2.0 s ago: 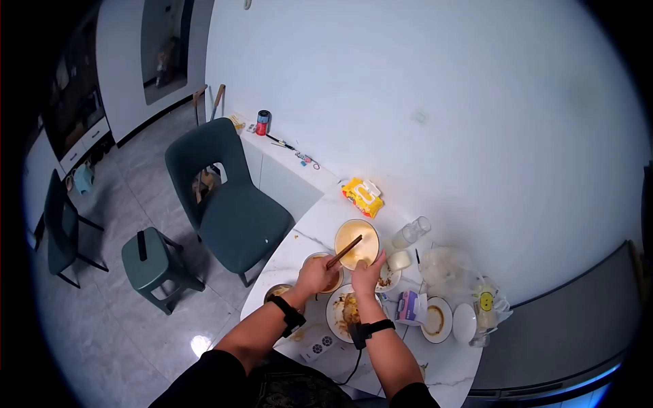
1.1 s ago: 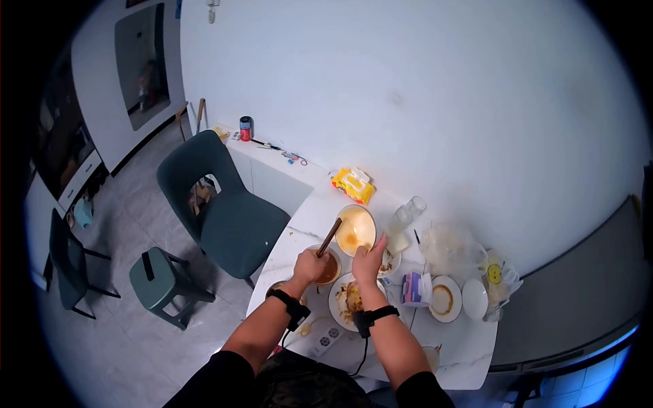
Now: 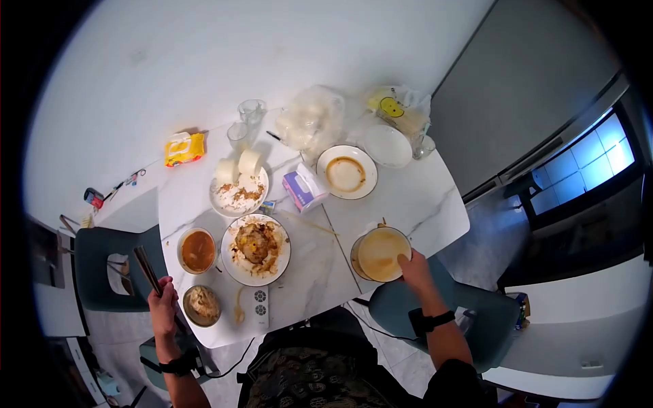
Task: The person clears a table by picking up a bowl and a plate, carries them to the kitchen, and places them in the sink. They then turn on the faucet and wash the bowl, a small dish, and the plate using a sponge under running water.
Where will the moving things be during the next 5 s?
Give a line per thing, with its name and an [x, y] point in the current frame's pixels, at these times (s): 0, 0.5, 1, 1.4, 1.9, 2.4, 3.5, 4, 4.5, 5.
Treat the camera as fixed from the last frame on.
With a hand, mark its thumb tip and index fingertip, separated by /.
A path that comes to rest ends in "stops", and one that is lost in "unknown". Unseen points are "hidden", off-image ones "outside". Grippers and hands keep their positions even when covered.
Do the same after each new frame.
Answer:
bunch of dark chopsticks: [155, 286] [164, 310] [180, 305] [159, 253] [177, 241] [175, 239] [346, 245] [303, 248] [271, 266] [268, 263]
steel bowl: [202, 305] [202, 305] [202, 301] [174, 264] [181, 245] [183, 249] [354, 259] stops
white plate with sauce ring: [346, 172] [346, 172] [346, 172] [346, 172] [346, 172] [346, 172] [346, 172] [346, 172] [347, 174] [387, 151]
left hand: [170, 284]/[172, 280] [179, 313]/[179, 313] [193, 312]/[192, 315] [158, 263]/[153, 264] [170, 241]/[167, 228] [173, 249]/[165, 240] [337, 259]/[331, 237] [314, 260]/[306, 256] [288, 273]/[282, 268] [285, 267]/[279, 264]
right hand: [400, 255]/[399, 253] [391, 256]/[396, 252] [387, 258]/[391, 260] [390, 260]/[392, 262] [394, 263]/[396, 259] [392, 261]/[393, 258] [391, 245]/[380, 254] [384, 184]/[382, 190] [369, 181]/[369, 182] [406, 163]/[404, 165]

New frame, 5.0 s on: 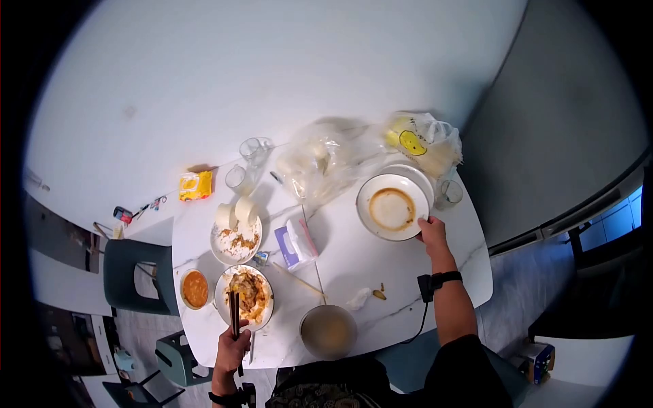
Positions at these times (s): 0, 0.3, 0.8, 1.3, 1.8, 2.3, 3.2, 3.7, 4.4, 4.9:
bunch of dark chopsticks: [236, 324] [230, 330] [233, 337] [281, 315] [305, 311] [293, 314] [274, 324] [313, 311] [284, 311] [265, 324]
steel bowl: [328, 331] [328, 331] [328, 331] [328, 331] [328, 328] [317, 329] [297, 333] [339, 330] [338, 336] [338, 336]
white plate with sauce ring: [392, 207] [401, 196] [402, 192] [395, 225] [400, 330] [384, 336] [356, 316] stops
left hand: [250, 332]/[249, 324] [244, 338]/[242, 330] [245, 344]/[245, 337] [293, 329]/[286, 318] [309, 329]/[310, 321] [301, 331]/[305, 325] [286, 338]/[289, 330] [318, 334]/[315, 318] [284, 332]/[284, 320] [260, 346]/[264, 331]
right hand: [418, 218]/[417, 220] [422, 212]/[420, 213] [415, 212]/[416, 211] [412, 250]/[412, 245] [417, 353]/[421, 342] [402, 355]/[405, 345] [330, 345]/[340, 329] [365, 341]/[366, 328] [385, 338]/[389, 326] [260, 342]/[270, 335]

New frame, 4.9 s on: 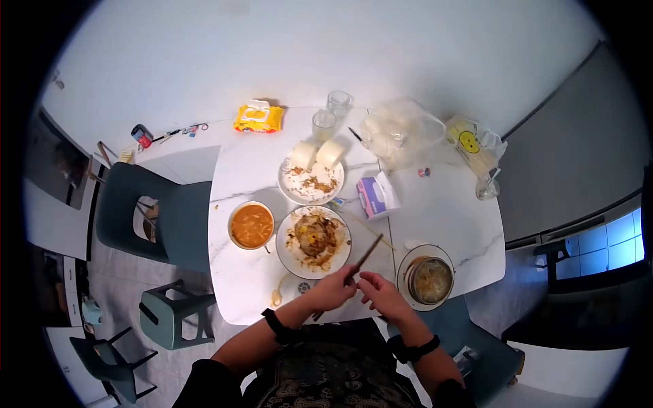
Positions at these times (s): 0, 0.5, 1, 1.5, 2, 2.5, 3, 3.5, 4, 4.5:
bunch of dark chopsticks: [357, 266] [355, 263] [299, 245] [305, 229] [298, 221] stops
left hand: [355, 288]/[356, 273] [346, 287]/[342, 252] [293, 265]/[294, 247] [294, 251]/[293, 235] [293, 247]/[286, 226] [293, 260]/[284, 236] [288, 261]/[278, 236] [283, 265]/[272, 242] [277, 272]/[268, 249] [277, 268]/[274, 246]
right hand: [361, 282]/[359, 279] [347, 251]/[341, 260] [303, 235]/[313, 242] [338, 153]/[346, 157] [332, 151]/[340, 131] [304, 166]/[308, 138] [307, 163]/[313, 143] [313, 159]/[321, 140] [317, 151]/[325, 136] [321, 153]/[324, 137]

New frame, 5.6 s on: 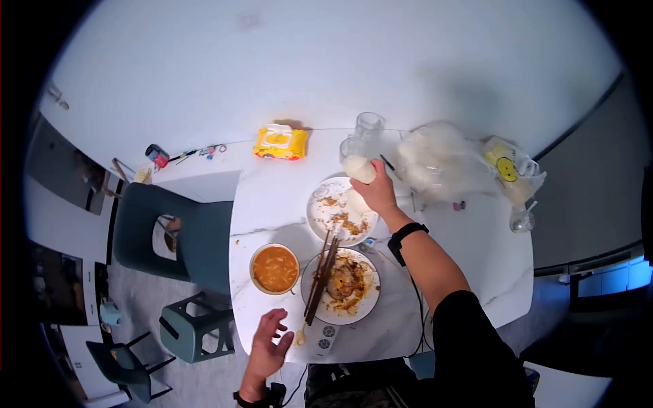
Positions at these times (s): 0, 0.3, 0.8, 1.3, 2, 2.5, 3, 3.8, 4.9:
pair of white steamed buns: [358, 183] [417, 180] [526, 199] [458, 198] [437, 167] [416, 172] [415, 188] stops
clear plastic bag of buns: [440, 162] [440, 162] [440, 162] [440, 156] [437, 157] [433, 159] [424, 166] stops
left hand: [292, 336]/[285, 314] [336, 278]/[340, 252] [482, 207]/[469, 175] [447, 204]/[443, 180] [443, 203]/[429, 175] [437, 205]/[424, 178] [402, 204]/[399, 194] [245, 304]/[247, 297] [322, 316]/[320, 319]
right hand: [354, 182]/[369, 164] [427, 165]/[437, 150] [540, 189]/[533, 184] [471, 182]/[458, 185] [446, 151]/[443, 157] [426, 159]/[432, 151] [492, 156]/[481, 156] [385, 329]/[388, 320] [369, 309]/[366, 305]

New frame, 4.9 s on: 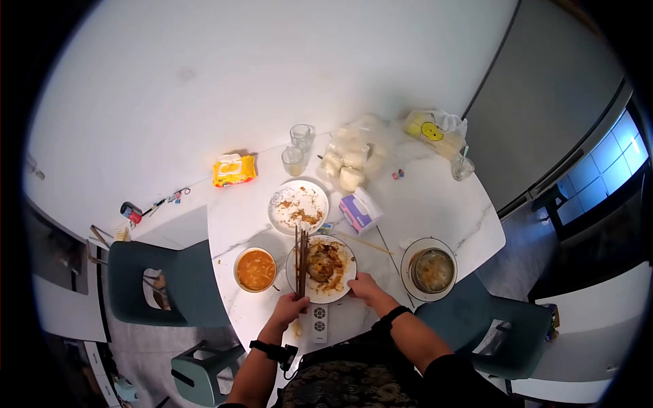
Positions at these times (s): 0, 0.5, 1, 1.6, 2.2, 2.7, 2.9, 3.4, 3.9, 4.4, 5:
bunch of dark chopsticks: [301, 265] [291, 235] [249, 251] [223, 279] [215, 298] [332, 290] [353, 300] [371, 300] stops
white plate with sauce ring: [421, 263] [421, 263] [421, 263] [421, 263] [421, 263] [421, 263] [421, 263] [421, 263] [421, 263] [429, 271] [431, 275]
white plate with brown leftovers: [321, 268] [312, 241] [295, 210] [299, 209] [305, 215] [343, 289] [355, 297] [359, 294] [359, 295] [354, 292] [360, 288]
left hand: [307, 298]/[307, 303] [290, 277]/[290, 282] [265, 300]/[269, 303] [251, 324]/[256, 327] [246, 336]/[251, 337] [326, 325]/[324, 331] [344, 332]/[340, 340] [357, 329]/[353, 335] [342, 320]/[351, 329] [344, 324]/[349, 325] [355, 320]/[356, 323]
right hand: [347, 282]/[344, 280] [342, 252]/[338, 251] [320, 216]/[318, 218] [321, 211]/[321, 210] [326, 222]/[326, 216] [369, 298]/[368, 293] [380, 307]/[379, 303] [383, 304]/[381, 301] [437, 295]/[432, 297] [438, 294]/[433, 294] [440, 294]/[437, 293]

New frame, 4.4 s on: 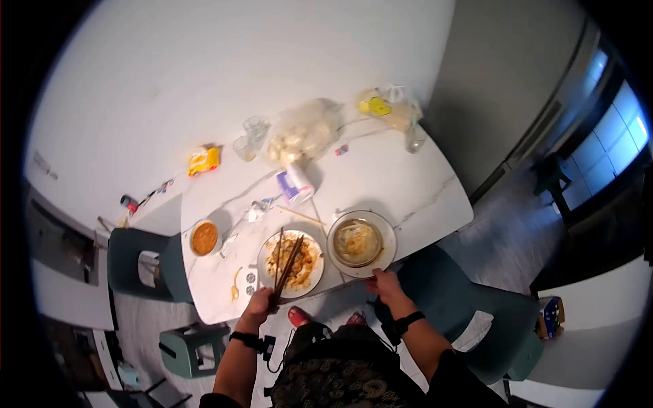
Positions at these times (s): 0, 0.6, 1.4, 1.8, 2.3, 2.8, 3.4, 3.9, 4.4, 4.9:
bunch of dark chopsticks: [284, 268] [293, 267] [289, 261] [265, 259] [238, 247] [245, 230] [257, 233] [248, 232] [251, 235] [242, 238]
steel bowl: [357, 242] [361, 246] [360, 250] [359, 252] [339, 251] [286, 255] [274, 252] [275, 255] [273, 255] [279, 260]
white plate with sauce ring: [362, 244] [367, 248] [368, 252] [368, 254] [348, 253] [300, 257] [302, 256] [304, 256] [301, 258] [304, 263]
white plate with brown leftovers: [290, 263] [297, 260] [295, 260] [294, 260] [294, 260] [294, 260] [292, 292] [293, 292] [290, 294] hidden
left hand: [272, 290]/[278, 293] [286, 289]/[289, 293] [292, 293]/[298, 302] [273, 293]/[275, 300] [251, 280]/[256, 288] [255, 261]/[262, 264] [257, 265]/[263, 270] [255, 252]/[262, 254] [258, 256]/[265, 256] [247, 266]/[253, 269]
right hand: [373, 269]/[371, 270] [377, 271]/[375, 269] [375, 275]/[373, 272] [376, 276]/[375, 271] [363, 275]/[361, 271] [314, 275]/[314, 271] [314, 273]/[324, 276] [315, 265]/[316, 260] [314, 276]/[312, 263] [318, 282]/[315, 266]

